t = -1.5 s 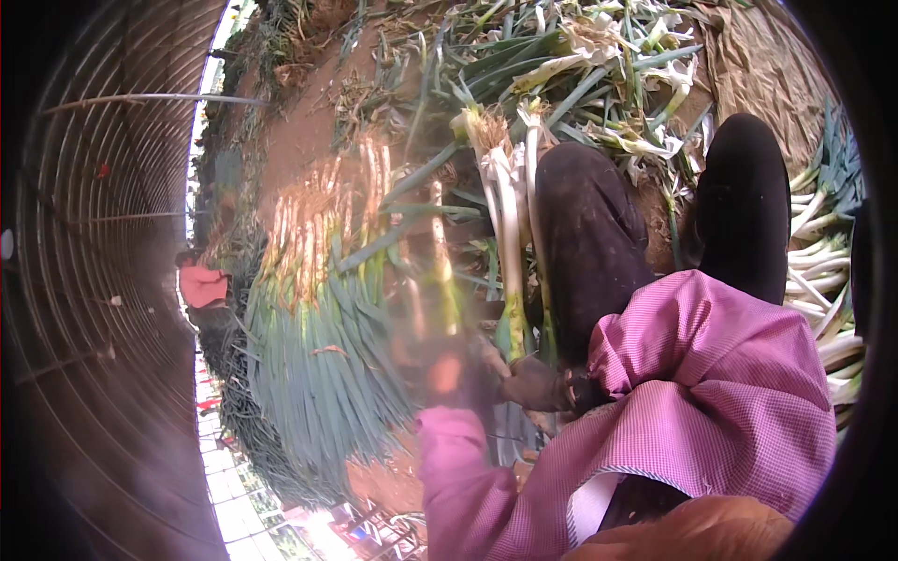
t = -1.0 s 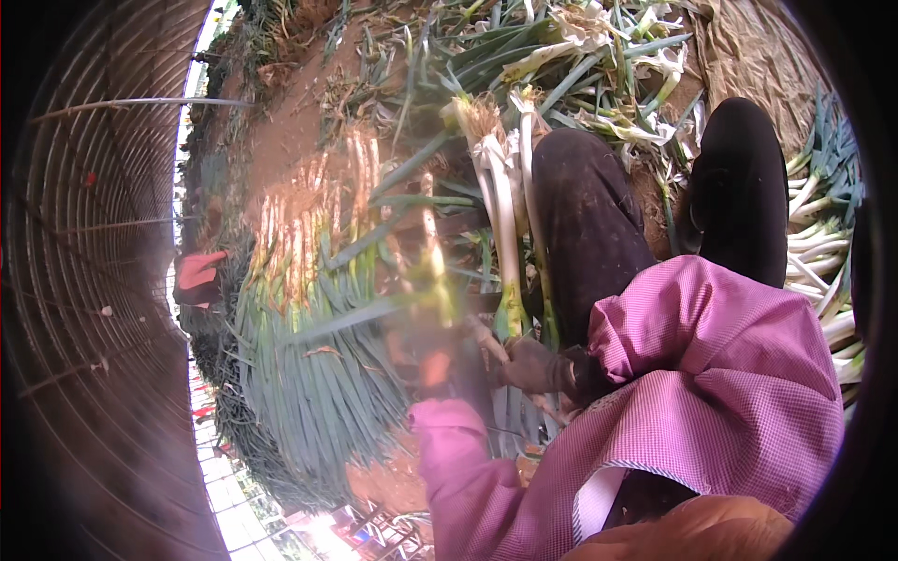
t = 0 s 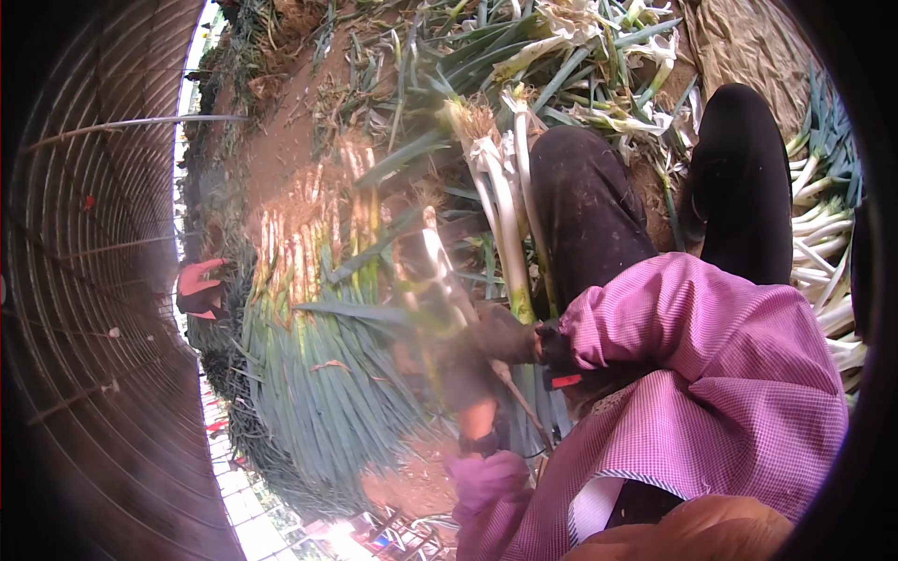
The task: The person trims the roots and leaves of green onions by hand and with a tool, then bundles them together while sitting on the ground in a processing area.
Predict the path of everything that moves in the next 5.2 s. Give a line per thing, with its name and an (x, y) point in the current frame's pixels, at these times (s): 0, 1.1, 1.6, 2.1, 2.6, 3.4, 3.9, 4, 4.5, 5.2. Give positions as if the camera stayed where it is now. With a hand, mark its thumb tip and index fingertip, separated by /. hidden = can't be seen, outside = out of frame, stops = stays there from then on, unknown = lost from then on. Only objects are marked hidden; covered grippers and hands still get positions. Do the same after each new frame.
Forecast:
slender trimming knife: (484, 344) (486, 341) (488, 345) (493, 330) (535, 284) (518, 334) (511, 353) (509, 337) (502, 353) (505, 359)
green onion: (460, 323) (451, 333) (465, 340) (459, 329) (478, 228) hidden hidden hidden hidden hidden
green onion: (417, 314) (417, 314) (417, 314) (417, 314) (417, 314) (442, 301) (459, 292) (450, 275) (448, 278) (445, 283)
left hand: (481, 365)/(470, 364) (455, 348)/(444, 339) (485, 388)/(473, 381) (486, 399)/(476, 389) (481, 278)/(471, 266) (458, 294)/(442, 290) (494, 320)/(482, 313) (485, 285)/(474, 279) (449, 290)/(447, 289) (444, 296)/(439, 294)
right hand: (464, 341)/(458, 327) (475, 345)/(469, 336) (461, 335)/(463, 325) (473, 322)/(463, 316) (506, 299)/(498, 290) (472, 358)/(466, 337) (485, 352)/(478, 345) (486, 351)/(478, 342) (495, 378)/(495, 368) (500, 380)/(500, 374)

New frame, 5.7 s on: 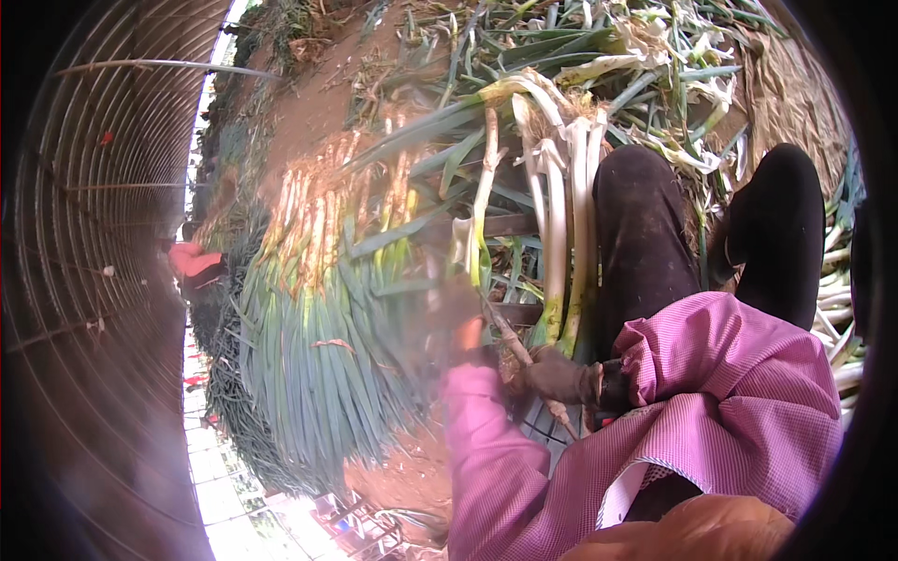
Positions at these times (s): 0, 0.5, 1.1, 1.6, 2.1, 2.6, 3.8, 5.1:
slender trimming knife: (530, 365) (528, 355) (531, 335) (520, 307) (514, 311) (529, 347) (528, 348) (606, 296)
green onion: (476, 266) (486, 273) (483, 283) (502, 294) (502, 315) (468, 350) (478, 366) (567, 309)
left hand: (476, 279)/(461, 268) (488, 288)/(471, 276) (495, 331)/(476, 318) (513, 335)/(489, 323) (513, 360)/(485, 347) (479, 348)/(462, 336) (495, 388)/(492, 383) (579, 330)/(557, 315)
right hand: (515, 377)/(517, 375) (521, 382)/(523, 378) (517, 350)/(521, 337) (500, 291)/(505, 280) (497, 288)/(500, 287) (512, 353)/(508, 328) (508, 353)/(502, 332) (581, 286)/(588, 280)

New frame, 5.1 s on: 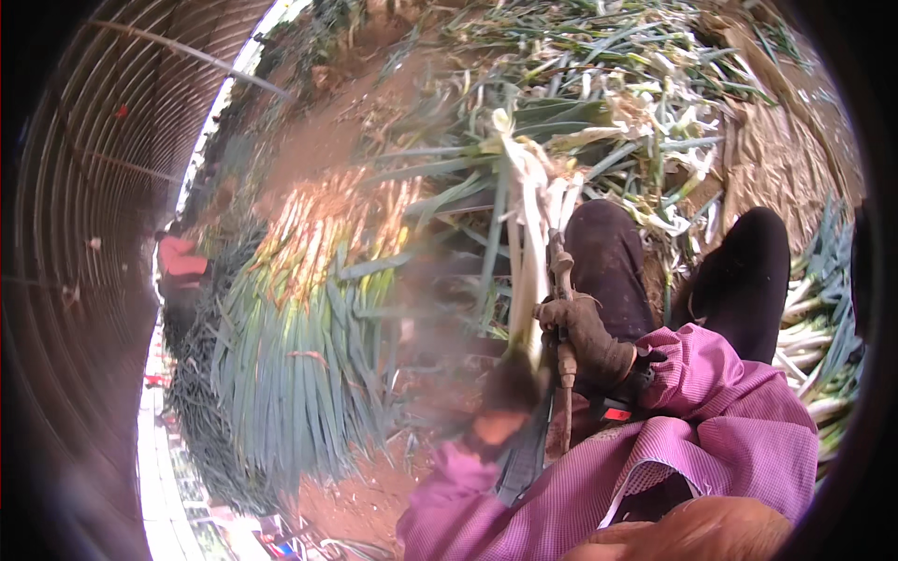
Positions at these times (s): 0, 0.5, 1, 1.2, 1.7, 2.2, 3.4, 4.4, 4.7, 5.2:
slender trimming knife: (564, 325) (503, 331) (503, 324) (499, 327) (507, 326) (493, 368) (483, 373) stops
green onion: hidden hidden hidden hidden (460, 316) (444, 288) (446, 319) (448, 344) (453, 356) (458, 364)
green onion: hidden hidden hidden hidden (462, 298) (463, 254) (456, 247) stops
green onion: hidden hidden hidden hidden (473, 292) (476, 246) stops
left hand: (541, 364)/(521, 349) (410, 305)/(381, 292) (380, 292)/(366, 286) (396, 304)/(382, 301) (469, 349)/(456, 352) (445, 307)/(437, 302) (468, 361)/(465, 360) (470, 379)/(466, 375) (478, 390)/(475, 387) (476, 422)/(476, 418)
right hand: (542, 315)/(549, 311) (485, 329)/(485, 328) (483, 337)/(485, 335) (482, 330)/(480, 326) (485, 329)/(484, 321) (472, 384)/(475, 385) (469, 392)/(470, 386) (470, 399)/(477, 397) (475, 390)/(479, 386) (468, 371)/(476, 369)

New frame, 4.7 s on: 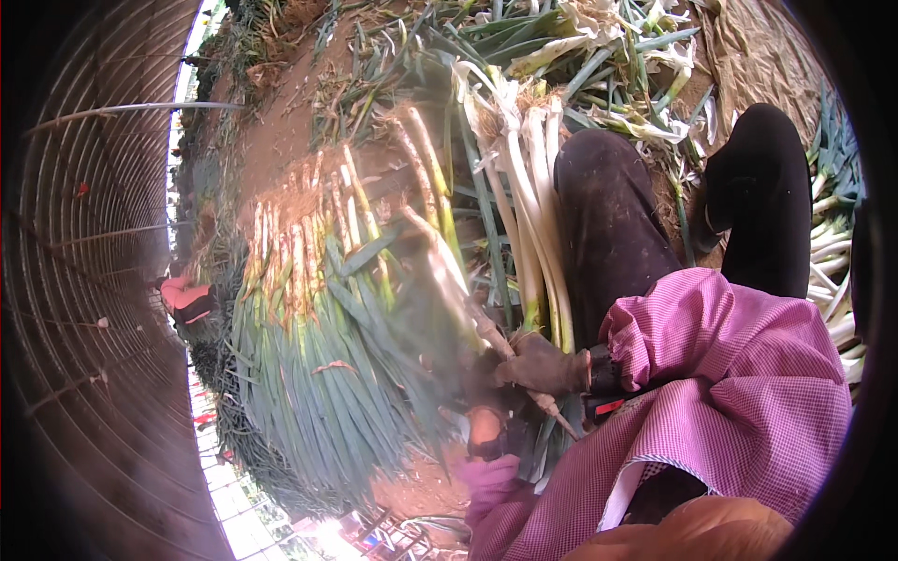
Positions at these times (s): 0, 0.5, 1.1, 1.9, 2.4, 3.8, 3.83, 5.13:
slender trimming knife: (509, 355) (506, 354) (507, 352) (508, 342) (557, 330) (545, 108) (547, 102) (510, 320)
green onion: (469, 330) (476, 340) (484, 349) (494, 338) (505, 350) hidden hidden hidden
bunch of peeled green onions: (544, 283) (544, 283) (544, 283) (544, 283) (544, 283) (549, 270) (548, 265) (537, 257)
left hand: (504, 358)/(500, 355) (511, 388)/(509, 383) (508, 384)/(514, 380) (492, 382)/(512, 380) (518, 383)/(512, 370) (551, 313)/(540, 302) (551, 311)/(539, 301) (441, 269)/(431, 262)
right hand: (498, 378)/(501, 369) (485, 358)/(493, 350) (492, 357)/(478, 349) (494, 360)/(492, 347) (536, 353)/(540, 345) (510, 143)/(510, 145) (510, 130)/(505, 123) (487, 332)/(479, 318)

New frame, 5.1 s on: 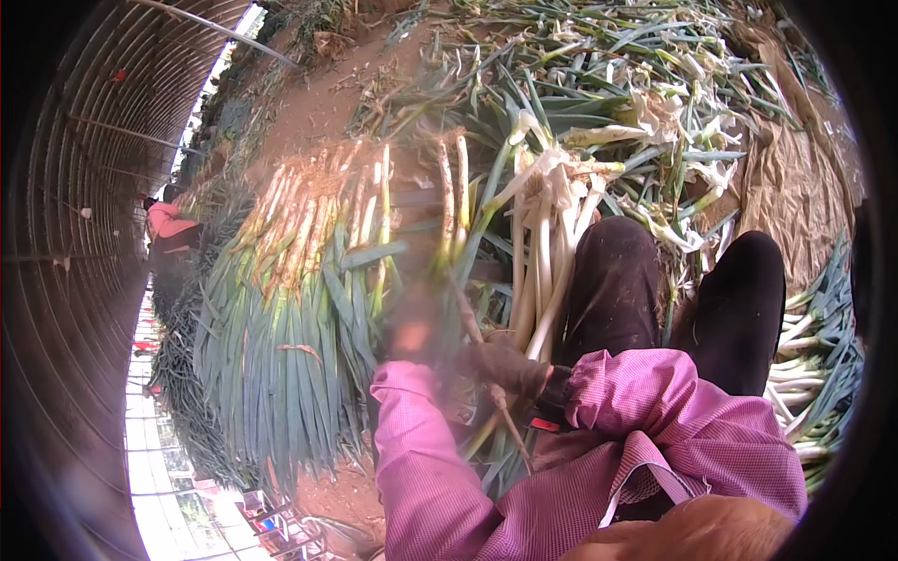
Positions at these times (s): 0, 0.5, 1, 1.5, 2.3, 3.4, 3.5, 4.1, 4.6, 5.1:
slender trimming knife: (485, 365) (486, 371) (492, 371) (490, 362) (479, 348) (491, 361) (492, 359) (487, 363) (479, 356) (470, 341)
green onion: (445, 255) (448, 264) (442, 254) (465, 269) (482, 316) (456, 287) (458, 306) (458, 341) (468, 372) (465, 389)
green onion: (459, 250) (460, 259) (470, 248) (490, 216) stops
left hand: (433, 295)/(425, 286) (446, 293)/(424, 286) (453, 273)/(429, 274) (457, 302)/(448, 298) (462, 373)/(453, 358) (454, 310)/(447, 303) (454, 319)/(446, 312) (464, 370)/(456, 361) (472, 402)/(466, 383) (471, 408)/(461, 388)
right hand: (462, 369)/(457, 354) (465, 371)/(462, 367) (467, 369)/(467, 358) (465, 363)/(471, 360) (462, 340)/(461, 339) (466, 363)/(469, 355) (464, 361)/(467, 353) (465, 363)/(469, 360) (464, 358)/(463, 349) (456, 328)/(460, 325)

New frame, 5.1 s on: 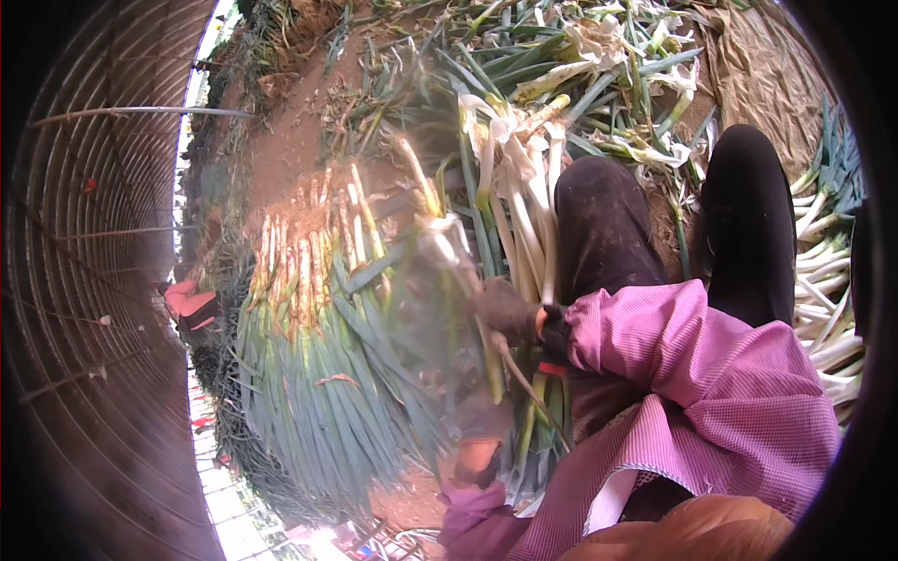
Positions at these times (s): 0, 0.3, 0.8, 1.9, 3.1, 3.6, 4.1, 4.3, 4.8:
slender trimming knife: (488, 320) (496, 337) (499, 327) (514, 320) (505, 344) (503, 345) (501, 336) (503, 347) (499, 338)
green onion: (492, 367) (490, 377) (496, 380) hidden (499, 294) stops
green onion: (434, 208) (434, 208) (434, 208) (440, 270) (459, 329) (467, 336) (489, 372) (478, 378) (479, 373)
left hand: (509, 384)/(494, 367) (511, 390)/(490, 364) (522, 395)/(497, 359) (495, 323)/(484, 307) (488, 342)/(477, 328) (486, 357)/(474, 343) (492, 382)/(485, 362) (499, 391)/(496, 370) (491, 393)/(497, 372)
right hand: (471, 311)/(474, 307) (487, 337)/(479, 332) (488, 340)/(483, 327) (486, 328)/(480, 324) (489, 357)/(485, 349) (485, 357)/(489, 352) (487, 349)/(477, 342) (481, 358)/(485, 349) (482, 343)/(488, 336)

